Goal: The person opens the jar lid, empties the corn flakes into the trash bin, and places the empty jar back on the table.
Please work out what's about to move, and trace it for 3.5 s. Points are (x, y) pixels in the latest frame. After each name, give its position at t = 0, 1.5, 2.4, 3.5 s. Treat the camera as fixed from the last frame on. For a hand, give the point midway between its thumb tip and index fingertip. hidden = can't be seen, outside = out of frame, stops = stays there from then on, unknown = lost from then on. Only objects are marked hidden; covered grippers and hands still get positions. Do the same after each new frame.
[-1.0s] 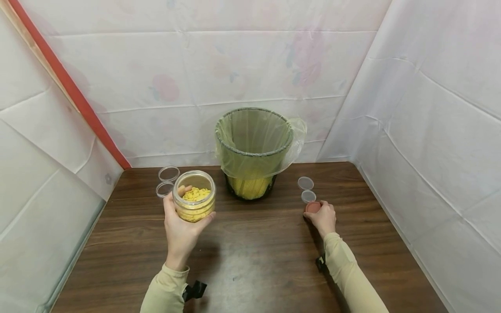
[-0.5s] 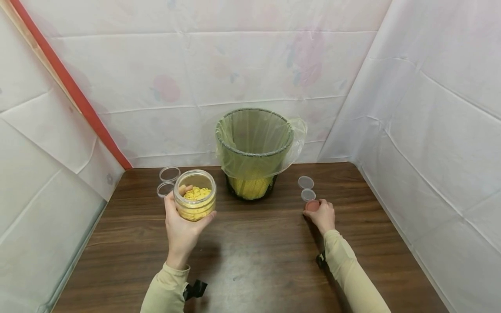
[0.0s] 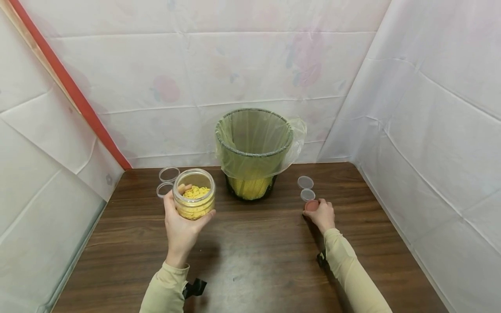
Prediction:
wide clear plastic jar: (194, 197) (198, 177) (208, 152) (223, 133)
left hand: (192, 201) (193, 183) (200, 159) (211, 138)
right hand: (306, 207) (295, 159) (281, 143) (283, 144)

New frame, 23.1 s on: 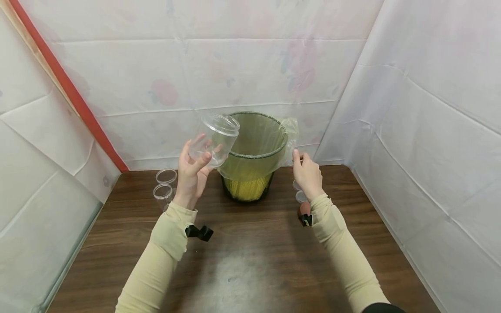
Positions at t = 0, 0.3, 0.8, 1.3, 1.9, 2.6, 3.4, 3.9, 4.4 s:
wide clear plastic jar: (214, 140) (210, 146) (209, 155) (205, 159) (204, 163) (199, 173) (192, 185) (190, 194) (187, 202)
left hand: (199, 143) (197, 152) (201, 158) (198, 163) (199, 166) (195, 177) (187, 189) (185, 199) (182, 206)
right hand: (288, 155) (288, 161) (283, 168) (278, 177) (278, 185) (276, 196) unknown

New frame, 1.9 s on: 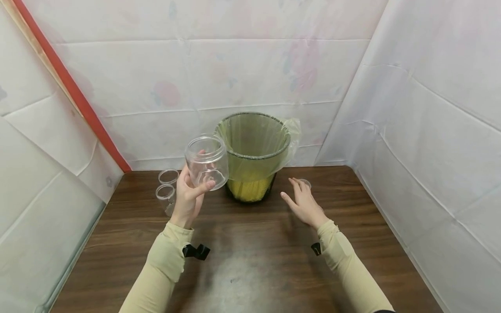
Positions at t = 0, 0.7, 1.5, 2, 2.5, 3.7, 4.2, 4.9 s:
wide clear plastic jar: (207, 163) (202, 174) (194, 186) (192, 194) (189, 203) (170, 216) (165, 217) (159, 217)
left hand: (201, 167) (197, 178) (189, 190) (188, 199) (184, 207) (164, 220) (158, 220) (152, 221)
right hand: (280, 186) (279, 197) unknown

